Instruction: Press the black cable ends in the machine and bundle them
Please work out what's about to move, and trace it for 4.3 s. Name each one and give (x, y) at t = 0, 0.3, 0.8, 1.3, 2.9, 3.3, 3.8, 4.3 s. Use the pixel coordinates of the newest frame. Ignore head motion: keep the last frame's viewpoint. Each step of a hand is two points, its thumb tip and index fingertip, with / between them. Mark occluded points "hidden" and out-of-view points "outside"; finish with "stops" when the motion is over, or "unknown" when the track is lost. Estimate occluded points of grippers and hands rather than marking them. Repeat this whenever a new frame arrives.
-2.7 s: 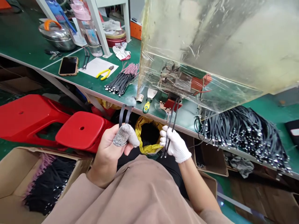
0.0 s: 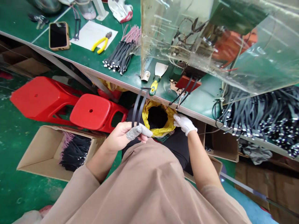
black cable pair with pink wire ends: (139, 107) (124, 98) (127, 100) (128, 96) hidden (64, 102) (64, 100) (102, 100)
black cable pair with pink wire ends: (182, 95) (182, 95) (182, 95) (182, 95) hidden (125, 101) (124, 104) (136, 105)
black cable pair with pink wire ends: hidden hidden hidden hidden (181, 108) (182, 101) (183, 98) (183, 94)
left hand: (141, 129)/(146, 135) (142, 127)/(142, 122) (148, 127)/(149, 120) (152, 115)/(153, 108) unknown
right hand: (173, 116)/(174, 115) (222, 109)/(217, 110) (245, 100)/(247, 101) unknown

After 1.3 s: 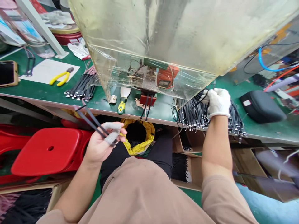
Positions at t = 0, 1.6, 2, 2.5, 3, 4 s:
black cable pair with pink wire ends: (93, 121) hidden (16, 142) (16, 141) (63, 131) (131, 145)
black cable pair with pink wire ends: (147, 108) hidden (85, 127) (85, 130) (101, 127) (140, 146)
black cable pair with pink wire ends: hidden (148, 120) (149, 114) (149, 112) (147, 109) (148, 106)

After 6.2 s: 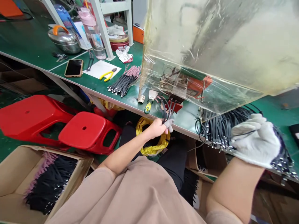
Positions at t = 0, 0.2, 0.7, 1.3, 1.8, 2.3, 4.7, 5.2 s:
black cable pair with pink wire ends: (163, 110) (156, 112) (141, 113) (105, 115) (95, 115) (97, 120) (146, 101) (163, 108)
black cable pair with pink wire ends: (171, 111) (169, 111) (155, 114) (134, 118) (129, 120) (131, 124) hidden hidden
black cable pair with pink wire ends: (248, 132) (228, 145) (170, 123) (170, 118) (171, 116) (170, 117) (169, 112) (171, 109)
black cable pair with pink wire ends: hidden hidden hidden hidden hidden hidden (279, 111) (264, 109)
left hand: (175, 122)/(169, 135) (171, 125)/(165, 139) unknown
right hand: (261, 123)/(258, 118) (232, 124)/(239, 121) (166, 134)/(163, 131) (171, 106)/(169, 104) (171, 105)/(168, 101) (171, 105)/(168, 103) (270, 116)/(269, 116) unknown

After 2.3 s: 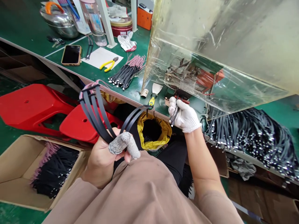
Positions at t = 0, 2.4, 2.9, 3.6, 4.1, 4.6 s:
black cable pair with pink wire ends: (96, 114) (149, 95) (167, 104) (107, 108) (101, 113) (105, 111)
black cable pair with pink wire ends: (175, 114) (174, 108) (177, 105) (145, 118) (136, 117) (135, 116)
black cable pair with pink wire ends: hidden outside (286, 110) (254, 102) (176, 116) (174, 116)
left hand: (128, 141)/(130, 152) (171, 108)/(166, 105) (181, 117)/(175, 125) (146, 146)/(143, 148) (136, 136)/(136, 142) (136, 132)/(137, 138)
right hand: (177, 100)/(174, 98) (287, 118)/(286, 117) unknown

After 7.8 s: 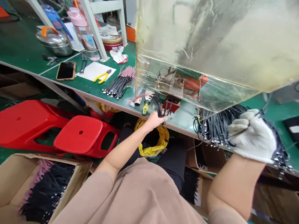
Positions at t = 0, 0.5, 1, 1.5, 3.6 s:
black cable pair with pink wire ends: (156, 104) (160, 118) (78, 118) (105, 119) (128, 134)
black cable pair with pink wire ends: (167, 108) (167, 115) (122, 121) (128, 123) (147, 133)
black cable pair with pink wire ends: (252, 121) (228, 143) (168, 124) (169, 119) (165, 115)
left hand: (174, 117)/(169, 115) (172, 128)/(166, 138) (119, 149)/(125, 155) (132, 133)/(131, 142) (143, 152)/(147, 158)
right hand: (245, 121)/(256, 113) (233, 129)/(237, 123) (166, 134)/(162, 131) (167, 105)/(167, 105) (161, 133)/(161, 135)

